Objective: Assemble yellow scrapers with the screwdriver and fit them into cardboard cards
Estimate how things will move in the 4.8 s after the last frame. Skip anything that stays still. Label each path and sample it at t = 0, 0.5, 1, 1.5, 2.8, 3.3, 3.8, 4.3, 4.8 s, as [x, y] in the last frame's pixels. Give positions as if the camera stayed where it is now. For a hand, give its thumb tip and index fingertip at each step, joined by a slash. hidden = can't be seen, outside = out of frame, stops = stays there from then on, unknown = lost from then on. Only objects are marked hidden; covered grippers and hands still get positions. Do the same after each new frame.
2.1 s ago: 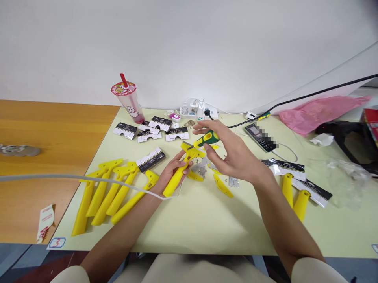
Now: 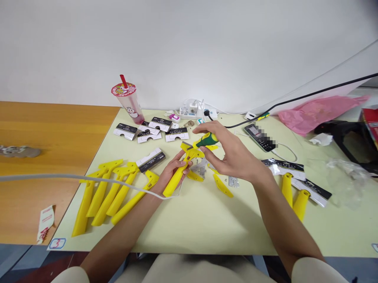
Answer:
green and yellow screwdriver: [206, 141] [205, 141] [205, 142] [206, 143] [212, 146] [214, 144] [213, 143] [205, 148] [224, 141]
left hand: [186, 163]/[187, 147] [186, 163]/[187, 146] [186, 163]/[187, 146] [186, 164]/[188, 147] [186, 162]/[186, 147] [185, 162]/[184, 146] [185, 159]/[181, 144] stops
right hand: [202, 149]/[193, 133] [202, 149]/[193, 134] [201, 149]/[194, 138] [201, 148]/[196, 141] [193, 143]/[221, 145] [193, 138]/[217, 149] [193, 136]/[213, 146] [195, 153]/[195, 146] [211, 145]/[215, 133]

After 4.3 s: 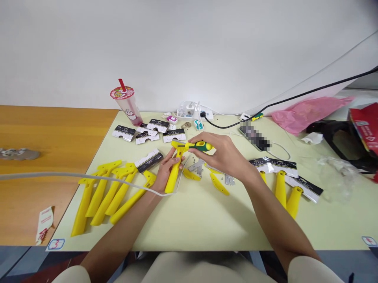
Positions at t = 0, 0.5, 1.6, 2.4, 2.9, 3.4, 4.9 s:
green and yellow screwdriver: [200, 146] [215, 139] [209, 163] [201, 168] [206, 150] [199, 153] [203, 151]
right hand: [190, 152]/[190, 145] [204, 143]/[207, 131] [203, 168]/[202, 168] [198, 171]/[198, 173] [190, 151]/[190, 154] [189, 154]/[190, 156] [190, 154]/[197, 156]

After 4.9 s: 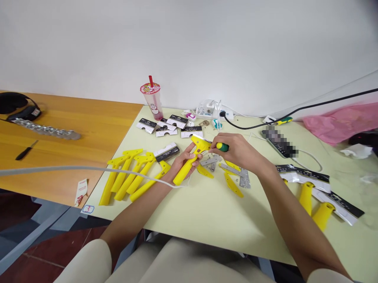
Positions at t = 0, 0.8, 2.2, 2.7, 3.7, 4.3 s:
green and yellow screwdriver: [221, 147] [222, 142] [224, 139] [233, 127] [223, 136] [222, 135]
right hand: [208, 148]/[214, 152] [205, 148]/[210, 149] [204, 145]/[217, 146] [227, 134]/[230, 120] [214, 144]/[213, 133] [218, 141]/[213, 129]

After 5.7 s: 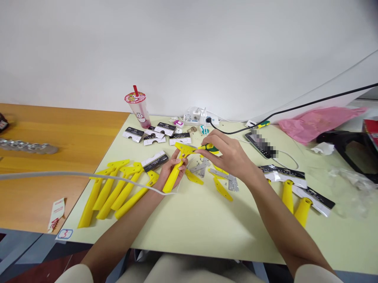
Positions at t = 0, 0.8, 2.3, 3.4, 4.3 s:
green and yellow screwdriver: [210, 148] [208, 144] [211, 141] [241, 133] [353, 115]
yellow scraper with blade: [175, 171] [176, 171] [174, 168] [187, 160] [261, 96]
left hand: [181, 160]/[180, 145] [182, 161]/[181, 145] [180, 159]/[176, 143] [193, 152]/[192, 138] [163, 164]/[156, 147]
right hand: [202, 150]/[202, 146] [202, 151]/[200, 143] [194, 145]/[219, 144] [219, 134]/[222, 133] [307, 98]/[302, 103]

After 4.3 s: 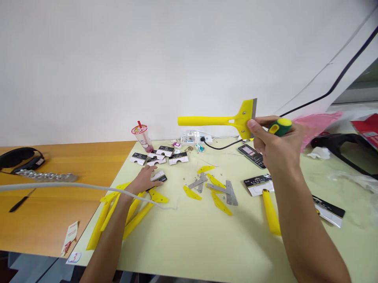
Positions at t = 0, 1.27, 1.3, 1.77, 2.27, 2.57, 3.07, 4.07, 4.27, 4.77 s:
green and yellow screwdriver: [280, 127] [261, 135] [259, 135] [248, 137] [235, 141] [230, 144] [228, 169] [267, 150] [276, 166] [275, 171]
yellow scraper with blade: [221, 121] [209, 127] [208, 128] [202, 132] [208, 141] [193, 152] [175, 158] [226, 185] [255, 206] [235, 211]
black and white cardboard card: [158, 177] [173, 129] [172, 128] [188, 137] [198, 151] [208, 151] [174, 155] [233, 154] [249, 173] [255, 184]
left hand: [163, 183]/[158, 168] [164, 124]/[168, 123] [164, 125]/[168, 123] [182, 135]/[178, 124] [199, 153]/[197, 150] [207, 157]/[206, 145] [180, 151]/[178, 166] [232, 175]/[241, 180] [243, 202]/[249, 199] [265, 200]/[261, 188]
right hand: [247, 120]/[250, 122] [233, 127]/[236, 130] [232, 128]/[235, 130] [223, 132]/[226, 135] [211, 141]/[215, 143] [209, 144]/[210, 147] [204, 175]/[196, 160] [245, 149]/[246, 147] [258, 164]/[257, 164] [250, 168]/[254, 171]

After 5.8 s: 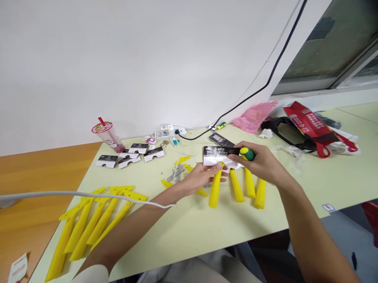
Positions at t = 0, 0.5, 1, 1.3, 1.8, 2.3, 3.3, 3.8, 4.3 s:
green and yellow screwdriver: [246, 153] [238, 158] [199, 175] [189, 177] [190, 169] [183, 165] [182, 170] [183, 171] [193, 148]
yellow scraper with blade: [216, 183] [231, 186] [224, 188] stops
black and white cardboard card: [219, 156] [225, 165] [218, 165] stops
yellow scraper handle: [119, 217] [119, 217] [119, 212] [119, 214] [97, 167] [142, 143] [147, 157] [148, 159] [143, 155]
gray metal blade: hidden [174, 175] [174, 175] [174, 175] [174, 175] [174, 175] [172, 178] [175, 179] [172, 150]
left hand: [226, 168]/[231, 167] [156, 165]/[157, 165] [122, 215]/[116, 212] [124, 214]/[126, 206] [105, 170]/[110, 157] [152, 133]/[152, 134] [164, 147]/[164, 146] [165, 149]/[165, 148] [158, 142]/[157, 142]
right hand: [227, 156]/[233, 155] [229, 162]/[233, 157] [192, 179]/[195, 178] [184, 183]/[186, 180] [186, 174]/[188, 174] [183, 172]/[181, 169] [180, 174]/[178, 171] [182, 176]/[179, 172] [178, 155]/[182, 156]

